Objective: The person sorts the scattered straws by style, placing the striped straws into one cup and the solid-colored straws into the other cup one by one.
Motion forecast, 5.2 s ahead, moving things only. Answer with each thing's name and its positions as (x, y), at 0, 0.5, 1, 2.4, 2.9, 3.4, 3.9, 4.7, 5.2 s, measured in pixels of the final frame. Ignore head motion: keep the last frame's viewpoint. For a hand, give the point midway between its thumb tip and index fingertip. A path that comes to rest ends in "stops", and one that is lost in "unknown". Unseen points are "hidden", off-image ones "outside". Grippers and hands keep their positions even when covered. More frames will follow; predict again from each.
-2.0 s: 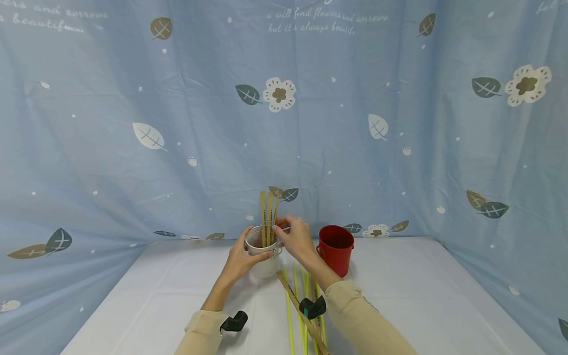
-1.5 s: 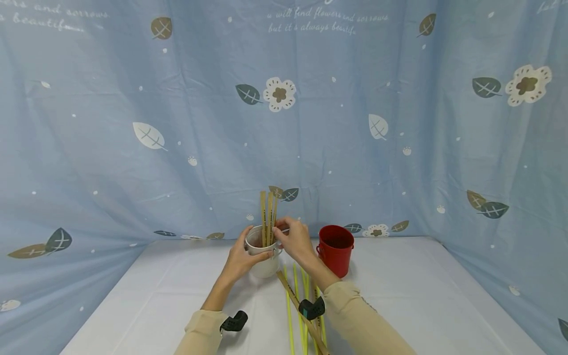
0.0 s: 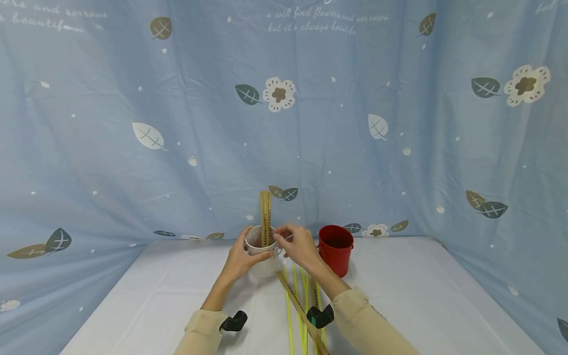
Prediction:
right hand: (272, 237) (274, 247) (278, 261) (286, 286) (283, 292) (284, 298) (284, 300) (286, 299) (289, 294)

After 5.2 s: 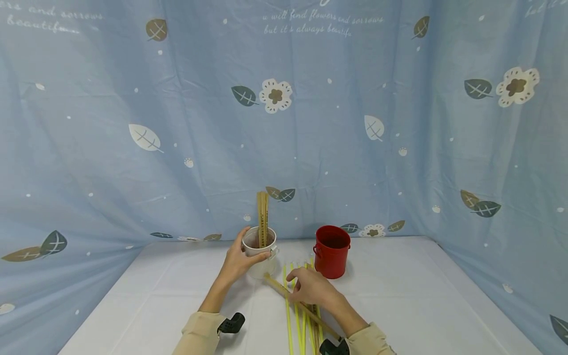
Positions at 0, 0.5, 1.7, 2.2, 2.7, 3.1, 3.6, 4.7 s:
brown paper-wrapped straw: (301, 306) (303, 299) (302, 293) (302, 291) (302, 287) (301, 279) (299, 265) (287, 244)
right hand: (286, 295) (288, 290) (290, 284) (289, 277) (291, 271) (291, 267) (291, 257) (282, 242)

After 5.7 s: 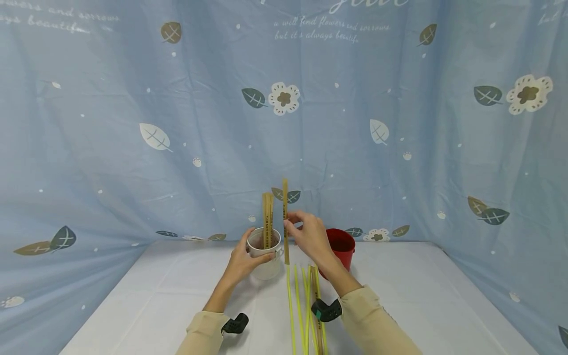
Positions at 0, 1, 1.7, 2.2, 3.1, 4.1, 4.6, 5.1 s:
brown paper-wrapped straw: (286, 222) (280, 192) (273, 206) (270, 223) (264, 228) stops
right hand: (281, 221) (275, 191) (269, 206) (267, 222) (267, 227) (277, 236) (285, 249) (291, 259)

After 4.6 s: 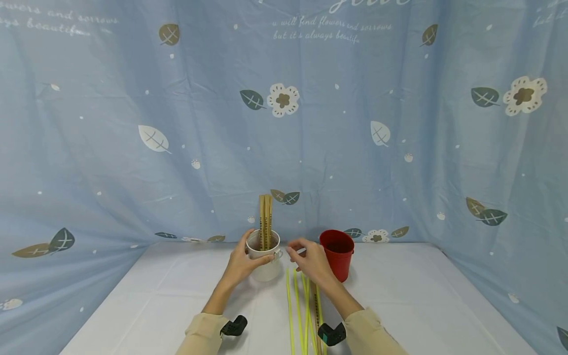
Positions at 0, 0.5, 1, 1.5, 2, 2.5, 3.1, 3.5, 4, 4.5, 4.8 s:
right hand: (284, 250) (290, 260) (295, 263) (297, 265) (300, 270) (306, 278) (310, 288) (310, 293) (305, 296) stops

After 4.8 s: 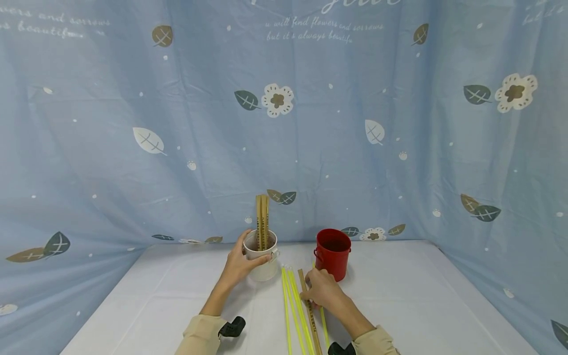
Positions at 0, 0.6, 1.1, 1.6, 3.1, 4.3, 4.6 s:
brown paper-wrapped straw: (310, 312) (309, 311) (309, 312) (310, 312) (315, 305) (310, 296) (310, 295)
right hand: (299, 295) (299, 295) (298, 295) (298, 295) (301, 289) (298, 273) (299, 272)

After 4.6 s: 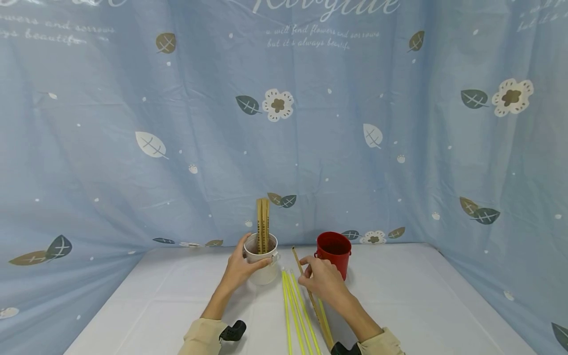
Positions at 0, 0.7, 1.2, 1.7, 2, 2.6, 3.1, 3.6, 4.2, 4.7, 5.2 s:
brown paper-wrapped straw: (311, 296) (308, 289) (305, 283) (303, 276) (298, 268) (282, 245) (276, 227) (271, 217) (267, 229) (264, 233) (262, 234)
right hand: (300, 274) (297, 266) (296, 259) (300, 256) (293, 256) (279, 241) (275, 225) (269, 215) (265, 227) (261, 237) (260, 240)

